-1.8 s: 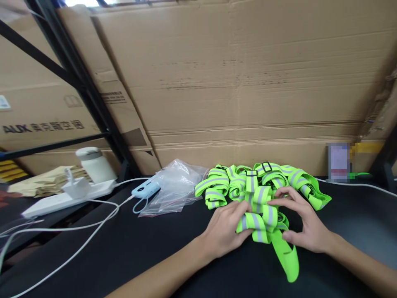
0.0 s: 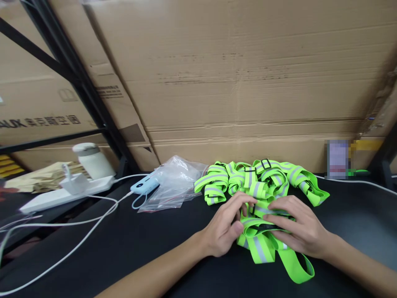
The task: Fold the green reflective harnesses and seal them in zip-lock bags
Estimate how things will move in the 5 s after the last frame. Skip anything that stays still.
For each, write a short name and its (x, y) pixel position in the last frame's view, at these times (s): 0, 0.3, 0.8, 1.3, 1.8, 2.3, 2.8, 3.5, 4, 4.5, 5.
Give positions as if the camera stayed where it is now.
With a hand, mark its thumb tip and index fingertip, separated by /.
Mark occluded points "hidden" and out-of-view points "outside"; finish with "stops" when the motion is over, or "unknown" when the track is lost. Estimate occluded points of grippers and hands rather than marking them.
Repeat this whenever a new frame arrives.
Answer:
green reflective harness: (264, 233) (260, 244) (259, 243) (260, 241) (244, 230) (245, 227) (244, 242) (240, 235) (245, 222) (246, 215) (237, 214)
left hand: (243, 228)/(258, 206) (256, 211)/(261, 221) (253, 214)/(253, 215) (256, 215)/(250, 210) (216, 167)/(217, 156) (238, 186)/(235, 185) (255, 211)/(260, 199) (235, 179)/(239, 167) (223, 184)/(220, 170) (207, 160)/(205, 157) (203, 158)/(200, 146)
right hand: (274, 226)/(266, 220) (273, 251)/(262, 243) (268, 266)/(267, 258) outside/(264, 287) (266, 253)/(252, 251) (259, 266)/(247, 255) (251, 282)/(243, 273) (247, 281)/(240, 269) (273, 248)/(250, 237) (276, 229)/(259, 218) (257, 263)/(243, 234)

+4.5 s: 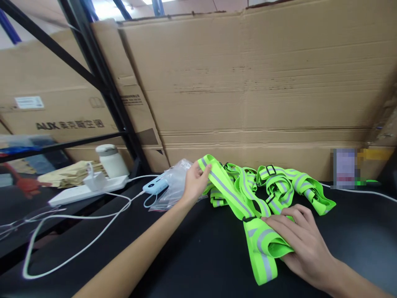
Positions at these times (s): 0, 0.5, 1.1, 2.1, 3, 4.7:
green reflective harness: (251, 219) (243, 218) (249, 231) (255, 217) (246, 189) (299, 180)
left hand: (215, 164)/(213, 161) (211, 162)/(209, 150) (215, 174)/(205, 169) outside/(288, 253) (216, 154)/(213, 149) (204, 100)/(196, 121)
right hand: (281, 234)/(264, 222) (261, 267)/(248, 237) (274, 253)/(267, 221) (274, 222)/(275, 220) (289, 204)/(285, 207) outside

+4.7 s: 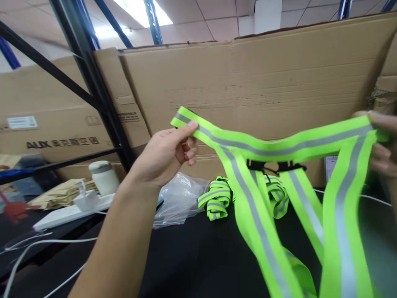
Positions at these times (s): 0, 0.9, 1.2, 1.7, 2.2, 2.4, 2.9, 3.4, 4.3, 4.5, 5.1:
green reflective harness: (285, 190) (265, 197) (265, 197) (266, 206) (264, 217) (265, 222) (267, 225) (267, 228) (269, 228) (272, 219) (276, 213)
left hand: (199, 121)/(192, 140) (209, 145)/(218, 147) (211, 145)/(217, 146) (215, 149)/(220, 152) (246, 153)/(250, 164) (262, 166)/(255, 177) (264, 181)/(267, 183) (263, 182)/(258, 178) (267, 197)/(260, 179) (262, 193)/(257, 177) (271, 200)/(266, 162)
right hand: (360, 111)/(366, 140) (299, 144)/(302, 147) (296, 144)/(291, 144) (293, 134)/(295, 146) (267, 147)/(268, 158) (267, 146)/(266, 156) (269, 142)/(262, 153) (262, 155)/(253, 159) (260, 185)/(259, 177) (268, 175)/(267, 165) (275, 161)/(274, 155)

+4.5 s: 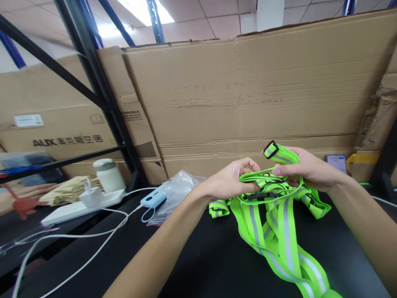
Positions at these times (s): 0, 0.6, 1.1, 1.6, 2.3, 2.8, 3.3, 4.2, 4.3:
green reflective harness: (274, 217) (279, 211) (281, 211) (282, 211) (282, 215) (282, 210) (285, 218) (281, 215) (282, 215)
left hand: (264, 191)/(260, 175) (273, 198)/(268, 161) (264, 187)/(274, 187) (269, 185)/(265, 191) unknown
right hand: (270, 174)/(270, 163) (278, 159)/(277, 153) (283, 155)/(282, 149) (279, 154)/(279, 152) (277, 153)/(276, 152) (278, 156)/(278, 164) (282, 164)/(281, 180) (273, 164)/(254, 164) (273, 161)/(253, 161)

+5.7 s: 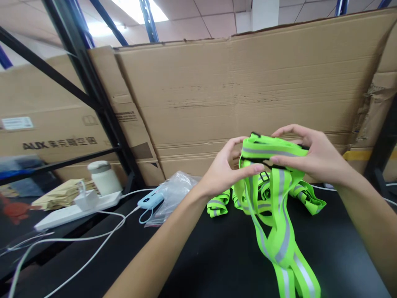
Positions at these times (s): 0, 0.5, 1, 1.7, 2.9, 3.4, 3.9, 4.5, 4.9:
green reflective harness: (274, 195) (287, 175) (293, 184) (274, 178) (249, 212) (286, 254) (281, 253) (275, 257) (272, 256)
left hand: (266, 171)/(257, 142) (273, 184)/(269, 170) (279, 165)/(267, 167) (243, 150)/(287, 149) (270, 226)/(276, 211) (270, 253)/(285, 256) (266, 243)/(289, 242) (264, 246)/(278, 244) (268, 249)/(276, 236)
right hand: (272, 161)/(270, 140) (300, 133)/(299, 118) (292, 138)/(295, 123) (279, 169)/(269, 150) (256, 253)/(252, 241) (266, 224)/(274, 222) (263, 221)/(263, 223) (266, 225)/(268, 225) (268, 225)/(268, 219)

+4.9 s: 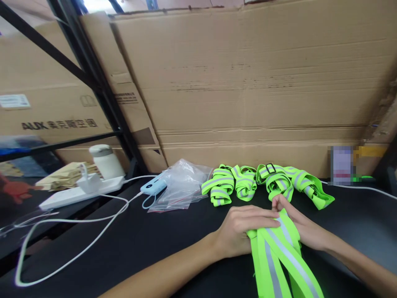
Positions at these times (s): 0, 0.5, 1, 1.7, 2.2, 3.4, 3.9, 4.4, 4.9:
green reflective harness: (278, 248) (260, 217) (261, 218) (277, 232) (271, 230) (267, 241) (263, 233) (265, 222) (262, 223)
left hand: (275, 241)/(284, 229) (271, 217)/(268, 204) (273, 221)/(270, 204) (280, 262)/(273, 228) (264, 240)/(256, 235) (264, 216)/(260, 216) (266, 235)/(268, 209) (267, 244)/(267, 209) (249, 218)/(246, 202)
right hand: (274, 217)/(274, 211) (282, 216)/(274, 184) (269, 217)/(265, 206) (281, 221)/(280, 218) (277, 232)/(267, 220) (272, 217)/(269, 218) (268, 244)/(264, 218) (267, 248)/(259, 207) (268, 234)/(258, 216)

